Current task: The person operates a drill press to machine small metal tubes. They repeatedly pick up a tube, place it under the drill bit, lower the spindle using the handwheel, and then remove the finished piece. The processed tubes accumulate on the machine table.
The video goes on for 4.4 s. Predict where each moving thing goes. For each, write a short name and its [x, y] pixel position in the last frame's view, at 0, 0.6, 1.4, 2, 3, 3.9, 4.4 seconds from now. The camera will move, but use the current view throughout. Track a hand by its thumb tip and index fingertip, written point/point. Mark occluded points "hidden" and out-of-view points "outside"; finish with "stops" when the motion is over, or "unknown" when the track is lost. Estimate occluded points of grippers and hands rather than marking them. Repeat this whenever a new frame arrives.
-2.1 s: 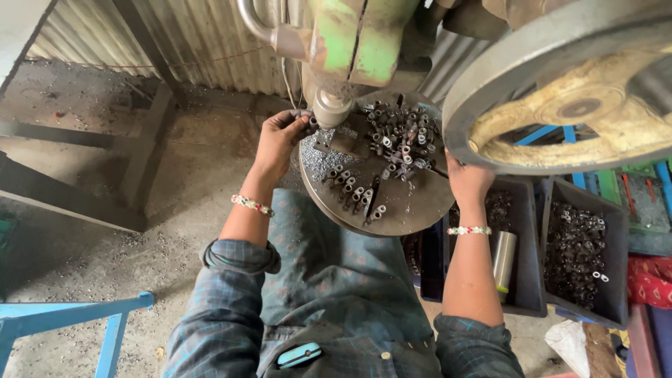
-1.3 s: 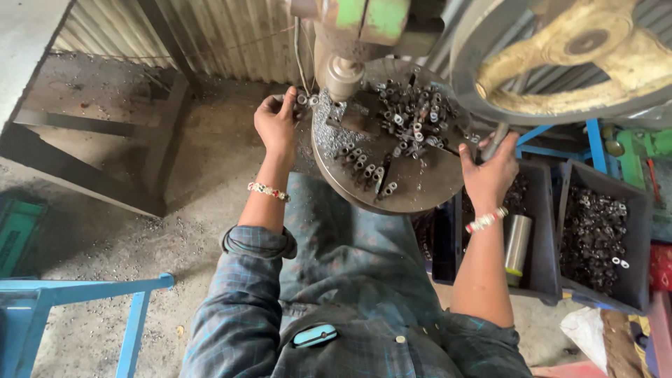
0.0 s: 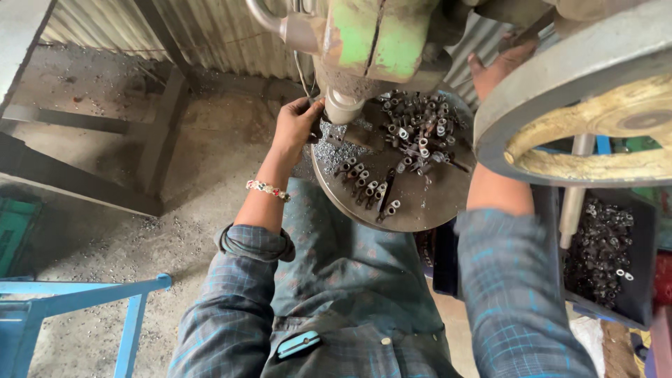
steel feed lever rod: [581, 158] [524, 117] [522, 107] [525, 104] [525, 111] [572, 151] [530, 121]
small metal tube part: [314, 118] [311, 171] hidden hidden hidden hidden hidden
small metal tube part: hidden hidden hidden [432, 150] [312, 116] [316, 117] [303, 111]
left hand: [320, 100]/[322, 109] [326, 166]/[312, 176] [419, 195]/[418, 182] [428, 183]/[438, 172] [310, 105]/[311, 107] [317, 104]/[321, 109] [297, 99]/[295, 114]
right hand: [475, 47]/[502, 43] [475, 156]/[498, 166] [474, 150]/[495, 154] [476, 149]/[497, 156] [477, 149]/[487, 154] [473, 60]/[502, 45] [472, 168]/[503, 166]

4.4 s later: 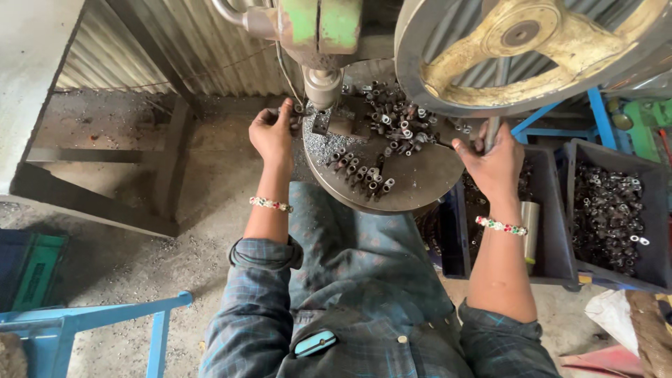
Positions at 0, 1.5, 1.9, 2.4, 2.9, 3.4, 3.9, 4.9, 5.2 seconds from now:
steel feed lever rod: [500, 89] [495, 85] [493, 81] [493, 81] [497, 76] [498, 77] [497, 79] [494, 82] [493, 88]
small metal tube part: [293, 111] [247, 108] [393, 205] [396, 187] stops
small metal tube part: hidden hidden hidden hidden [374, 145] [297, 114] [304, 112] [297, 117] [298, 119]
left hand: [286, 101]/[286, 115] [230, 96]/[237, 106] [390, 220]/[393, 209] [399, 171]/[390, 159] [380, 153]/[368, 137] [299, 115]/[296, 107] [301, 110]/[307, 106] [287, 102]/[292, 115] [289, 105]/[294, 115]
right hand: [455, 142]/[483, 136] [455, 128]/[486, 109] [452, 133]/[491, 113] [452, 133]/[487, 117] [453, 133]/[492, 112] [454, 133]/[487, 112] [445, 109]/[474, 90] [449, 139]/[486, 124] [450, 137]/[480, 127]

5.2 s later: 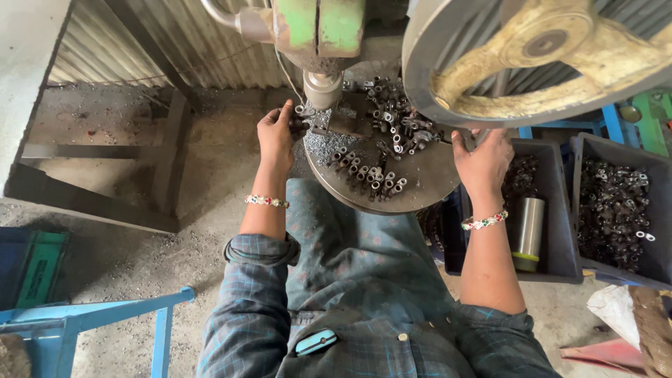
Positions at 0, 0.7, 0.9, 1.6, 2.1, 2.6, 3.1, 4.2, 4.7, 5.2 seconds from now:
steel feed lever rod: [500, 84] [609, 152] [555, 131] [503, 92] [497, 84] [501, 79] [503, 77] [553, 111] [500, 75] [500, 76]
small metal tube part: [298, 116] [303, 128] [305, 123] [314, 157] hidden hidden hidden hidden hidden hidden
small metal tube part: hidden hidden hidden hidden hidden [382, 153] [303, 112] [302, 111] [296, 106] [294, 116]
left hand: [289, 101]/[295, 112] [303, 105]/[305, 116] [304, 100]/[307, 109] [323, 156]/[317, 154] [384, 162]/[394, 144] [383, 159]/[384, 139] [297, 114]/[296, 106] [302, 105]/[300, 97] [298, 105]/[298, 103] [282, 104]/[285, 116]
right hand: [455, 134]/[486, 124] [446, 78]/[470, 61] [445, 34]/[470, 19] [462, 140]/[489, 137] [457, 125]/[482, 124] [460, 126]/[485, 124] [459, 123]/[480, 117] [443, 33]/[468, 9] [453, 138]/[489, 121] [450, 132]/[490, 111]

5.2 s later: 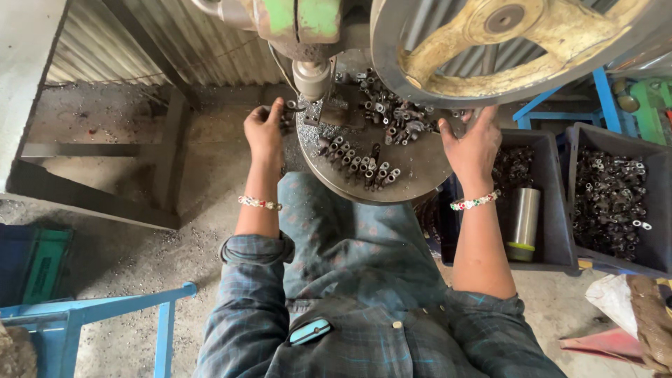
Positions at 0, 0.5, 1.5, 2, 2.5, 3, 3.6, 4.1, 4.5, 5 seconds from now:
steel feed lever rod: [488, 65] [490, 67] [496, 76] [490, 77] [488, 83] [489, 83] [483, 87] [484, 84] [494, 62] [497, 69]
small metal tube part: [288, 109] [298, 109] [286, 106] [285, 92] [275, 88] [232, 108] hidden hidden hidden hidden
small metal tube part: hidden hidden hidden hidden hidden hidden hidden [391, 113] [272, 106] [297, 103]
left hand: [275, 98]/[279, 109] [295, 92]/[297, 103] [261, 94]/[273, 100] [286, 76]/[278, 74] [278, 80]/[261, 70] [213, 94]/[196, 103] [385, 142]/[379, 130] [395, 121]/[386, 111] [272, 108]/[267, 100] [294, 102]/[295, 98]
right hand: [441, 122]/[480, 100] [442, 118]/[471, 104] [455, 130]/[480, 127] [451, 122]/[475, 122] [451, 124]/[474, 117] [452, 120]/[476, 118] [449, 118]/[471, 117] [449, 118]/[472, 113] [453, 117]/[477, 115] [455, 120]/[478, 115]

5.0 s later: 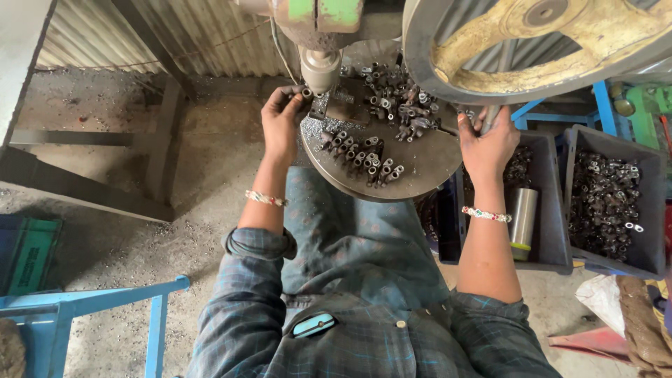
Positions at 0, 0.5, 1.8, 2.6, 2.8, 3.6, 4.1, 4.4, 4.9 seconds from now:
steel feed lever rod: [504, 68] [548, 96] [614, 130] [500, 88] [494, 89] [488, 84] [495, 83] [505, 67] [509, 63]
small metal tube part: [301, 96] [300, 91] [301, 104] [306, 131] [374, 153] hidden hidden hidden hidden
small metal tube part: hidden hidden hidden hidden hidden [382, 112] [384, 118] [306, 141] [293, 99]
left hand: [298, 95]/[300, 91] [299, 92]/[299, 86] [303, 85]/[301, 96] [313, 132]/[315, 130] [384, 157]/[380, 148] [402, 113]/[396, 125] [382, 117]/[382, 110] [311, 150]/[304, 129] [294, 103]/[289, 86]
right hand: [460, 118]/[483, 114] [442, 7]/outside [444, 60]/[475, 38] [459, 122]/[489, 123] [457, 115]/[482, 114] [454, 117]/[479, 114] [458, 115]/[483, 114] stops

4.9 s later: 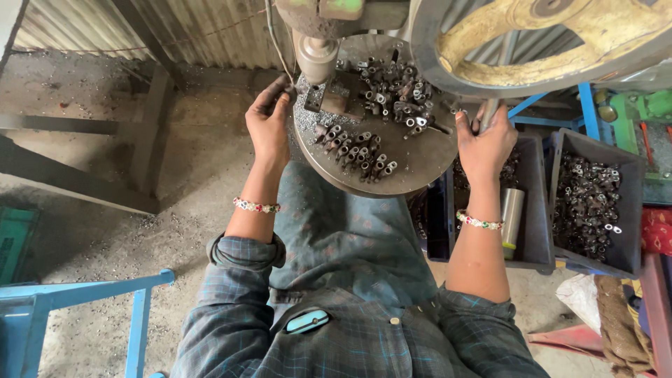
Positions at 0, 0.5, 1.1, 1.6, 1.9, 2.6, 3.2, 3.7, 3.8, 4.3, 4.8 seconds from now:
steel feed lever rod: [504, 63] [499, 67] [565, 92] [502, 62] [500, 59] [600, 141] [545, 100] [488, 84] [485, 85] [476, 85] [475, 84]
small metal tube part: [288, 91] [297, 86] [296, 80] [294, 90] [289, 92] [294, 95] [294, 89] [308, 141] [336, 144] hidden hidden
left hand: [288, 95]/[283, 78] [293, 82]/[296, 74] [294, 80]/[296, 72] [284, 77]/[286, 88] [285, 78]/[288, 84] [296, 79]/[295, 86] [299, 70]/[302, 76] [316, 138]/[314, 129] [344, 144]/[338, 140] [355, 133]/[349, 121] [376, 76]/[376, 67]
right hand: [456, 114]/[481, 113] [454, 109]/[471, 103] [448, 34]/[477, 17] [448, 123]/[483, 109] [448, 116]/[479, 107] [446, 44]/[469, 23] [453, 20]/outside [447, 117]/[494, 93] [445, 113]/[488, 92] [441, 116]/[484, 94] [442, 115]/[478, 96]

